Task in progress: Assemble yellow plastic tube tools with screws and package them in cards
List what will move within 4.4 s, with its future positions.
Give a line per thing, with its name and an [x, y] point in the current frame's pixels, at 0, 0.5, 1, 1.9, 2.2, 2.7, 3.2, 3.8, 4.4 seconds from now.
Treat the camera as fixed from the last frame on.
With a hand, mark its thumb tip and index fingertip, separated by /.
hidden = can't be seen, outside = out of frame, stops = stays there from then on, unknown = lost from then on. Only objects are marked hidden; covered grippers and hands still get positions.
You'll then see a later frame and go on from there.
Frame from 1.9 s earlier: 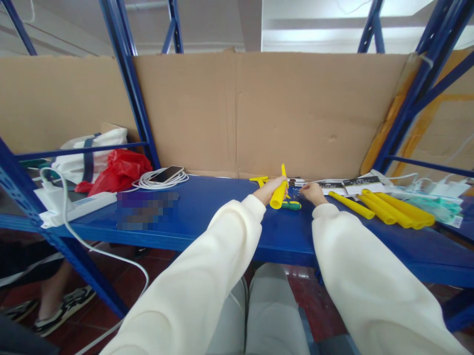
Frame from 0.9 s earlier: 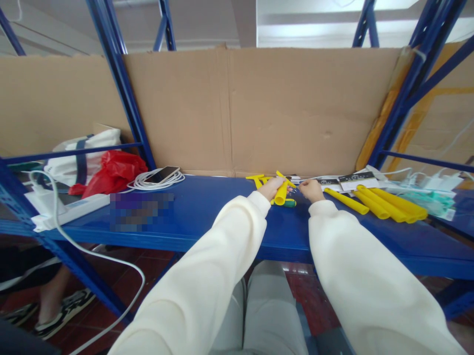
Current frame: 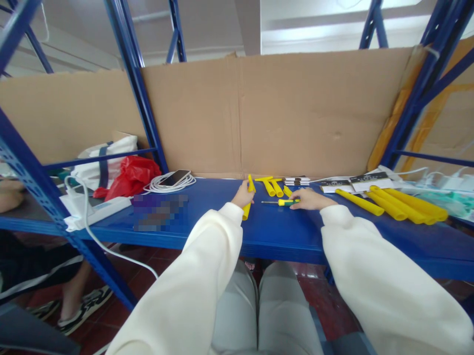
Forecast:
green and yellow screwdriver: [284, 202] [281, 193] stops
left hand: [254, 192]/[251, 181] [260, 194]/[259, 182] stops
right hand: [290, 207]/[288, 204] [286, 197]/[284, 192] [285, 195]/[283, 190] [284, 195]/[283, 190] [285, 195]/[283, 190] [290, 195]/[288, 190] stops

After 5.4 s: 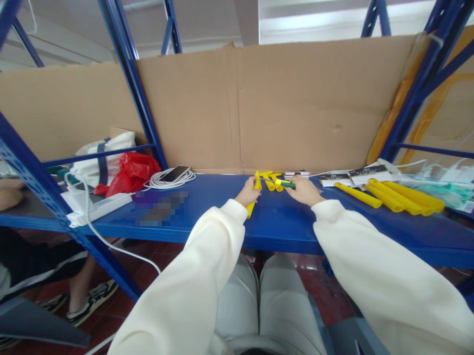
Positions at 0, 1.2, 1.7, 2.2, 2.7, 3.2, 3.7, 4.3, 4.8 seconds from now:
yellow T-shaped plastic tube tool: [253, 195] [254, 197] [254, 197] [254, 196] [254, 196] [253, 196] [265, 194] [266, 195] [259, 194]
green and yellow screwdriver: [281, 182] [282, 185] [282, 187] [282, 186] [282, 186] [279, 196] stops
left hand: [262, 188]/[259, 177] [262, 189]/[260, 179] [260, 190]/[261, 179] [262, 190]/[262, 179] [262, 190]/[262, 179] [260, 188]/[261, 176] [271, 192]/[277, 178] [273, 194]/[281, 180] [270, 189]/[269, 172]
right hand: [289, 187]/[287, 183] [288, 191]/[286, 186] [288, 192]/[287, 187] [288, 193]/[285, 187] [287, 193]/[285, 188] [286, 198]/[283, 196] [277, 185]/[275, 183] [281, 183]/[279, 185] [305, 180]/[303, 183]

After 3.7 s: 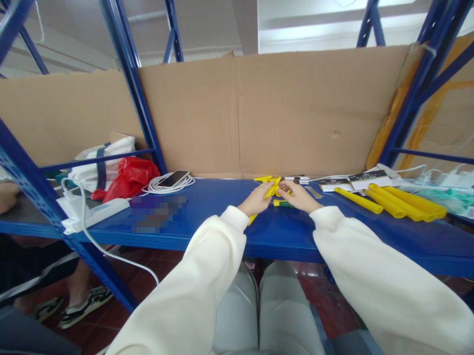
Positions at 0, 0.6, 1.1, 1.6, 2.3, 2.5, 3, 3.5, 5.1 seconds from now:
yellow T-shaped plastic tube tool: [264, 199] [266, 199] [259, 198] [260, 197] [294, 193] [287, 193] [275, 187] [268, 189] [260, 188]
left hand: [271, 196]/[277, 182] [273, 198]/[281, 185] [270, 193]/[269, 176] [271, 191]/[271, 177] [301, 185]/[306, 181] [297, 185]/[301, 178] [268, 193]/[286, 188] [264, 197]/[281, 191] [260, 192]/[263, 179]
right hand: [277, 189]/[274, 187] [281, 187]/[279, 190] [305, 185]/[303, 188] [307, 192]/[306, 193] [318, 183]/[314, 181] [308, 180]/[305, 182] [286, 186]/[294, 193] [315, 187]/[314, 194] [292, 185]/[292, 183]

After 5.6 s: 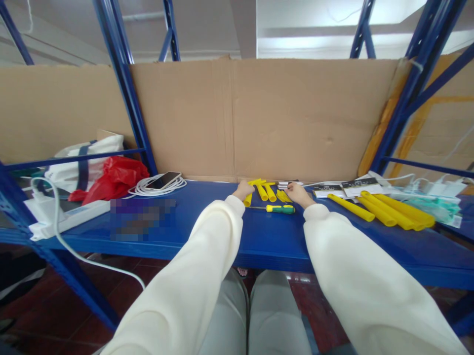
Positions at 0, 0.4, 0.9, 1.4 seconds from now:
yellow T-shaped plastic tube tool: [252, 194] [250, 194] [250, 193] [251, 180]
right hand: [285, 190]/[285, 188] [298, 183]/[295, 181] [300, 184]/[296, 184] [304, 188]/[300, 187]

